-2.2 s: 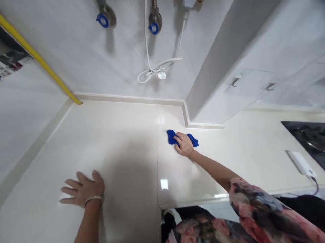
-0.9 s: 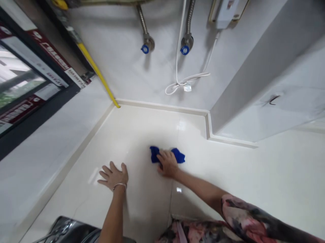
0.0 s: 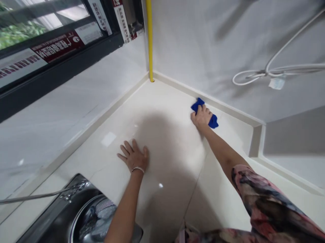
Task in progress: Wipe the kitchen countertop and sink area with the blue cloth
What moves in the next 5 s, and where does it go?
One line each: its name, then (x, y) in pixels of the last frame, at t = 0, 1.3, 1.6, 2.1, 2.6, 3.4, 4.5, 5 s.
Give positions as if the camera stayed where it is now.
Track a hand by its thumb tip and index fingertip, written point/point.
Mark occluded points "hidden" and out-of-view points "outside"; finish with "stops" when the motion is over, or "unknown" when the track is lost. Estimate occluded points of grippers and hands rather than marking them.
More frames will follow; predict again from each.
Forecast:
blue cloth: (205, 113) (230, 122) (196, 107) (172, 115) (238, 124) (223, 160) (224, 155) (240, 186)
right hand: (193, 113)/(197, 107) (221, 118)/(223, 114) (188, 106)/(190, 101) (172, 121)/(167, 116) (231, 122)/(233, 117) (267, 219)/(270, 207) outside/(285, 233) outside/(280, 234)

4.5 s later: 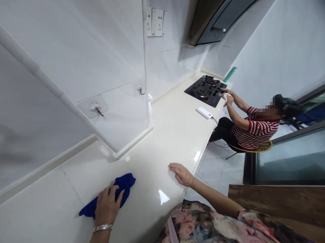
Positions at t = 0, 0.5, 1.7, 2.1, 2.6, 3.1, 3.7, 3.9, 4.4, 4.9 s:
blue cloth: (111, 194) (125, 213) (98, 161) (104, 153) (106, 160) (120, 175) (118, 171) (116, 168) (105, 155) (118, 173)
left hand: (122, 191)/(119, 187) (105, 216)/(103, 213) (86, 160)/(85, 156) (104, 142)/(101, 137) (106, 151)/(105, 142) (120, 167)/(119, 157) (113, 161)/(116, 151) (110, 158)/(113, 148) (102, 146)/(102, 138) (113, 163)/(115, 152)

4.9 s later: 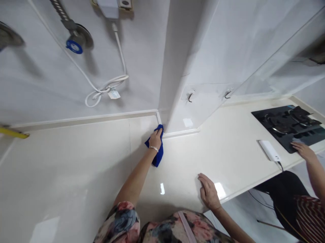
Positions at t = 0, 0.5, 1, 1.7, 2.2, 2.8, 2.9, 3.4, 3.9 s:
blue cloth: (156, 145) (157, 152) (157, 152) (166, 152) (182, 141) (189, 138) (190, 139) (193, 140) (197, 141)
left hand: (158, 136)/(161, 129) (160, 143)/(163, 135) (160, 144)/(161, 136) (171, 141)/(169, 133) (188, 138)/(188, 130) (196, 135)/(197, 128) (196, 136)/(197, 128) (200, 130)/(196, 126) (203, 127)/(197, 126)
right hand: (204, 188)/(198, 178) (204, 187)/(198, 178) (203, 187)/(198, 177) (223, 183)/(218, 179) (225, 183)/(221, 179) stops

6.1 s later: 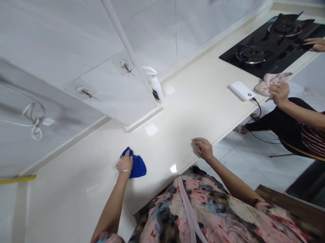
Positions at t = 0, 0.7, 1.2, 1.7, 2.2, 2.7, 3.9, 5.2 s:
blue cloth: (135, 164) (184, 160) (141, 178) (165, 170) (185, 159) (169, 167) (150, 158) (138, 200)
left hand: (135, 154)/(132, 149) (192, 160)/(195, 154) (142, 176)/(148, 171) (171, 169)/(175, 162) (192, 156)/(195, 150) (160, 159)/(160, 150) (105, 240)/(108, 230) (119, 224)/(121, 215)

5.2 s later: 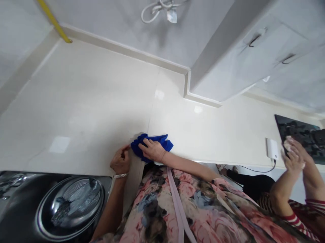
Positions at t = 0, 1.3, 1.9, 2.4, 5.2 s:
blue cloth: (151, 146) (151, 148) (194, 154) (204, 154) (232, 147)
left hand: (125, 150)/(128, 145) (118, 134)/(105, 128) (117, 134)/(104, 127) (119, 133)/(106, 125) (126, 139)/(109, 122)
right hand: (143, 151)/(139, 145) (139, 157)/(136, 152) (187, 158)/(184, 154) (196, 155)/(194, 149) (233, 140)/(237, 139)

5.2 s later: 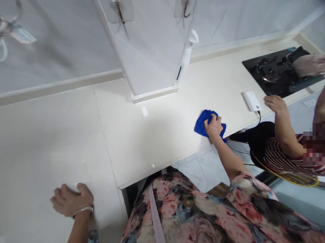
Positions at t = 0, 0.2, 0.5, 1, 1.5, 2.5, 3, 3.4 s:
blue cloth: (210, 126) (198, 115) (159, 112) (133, 155) (135, 125) (139, 150) (158, 121) (136, 155)
left hand: (93, 186)/(63, 183) (87, 185)/(63, 182) (79, 185)/(62, 187) (78, 186)/(62, 188) (81, 187)/(65, 188) (77, 187)/(62, 189) stops
right hand: (208, 119)/(212, 115) (194, 108)/(199, 104) (152, 108)/(155, 102) (124, 163)/(117, 155) (125, 125)/(125, 116) (131, 154)/(126, 145) (150, 120)/(150, 112) (128, 162)/(121, 153)

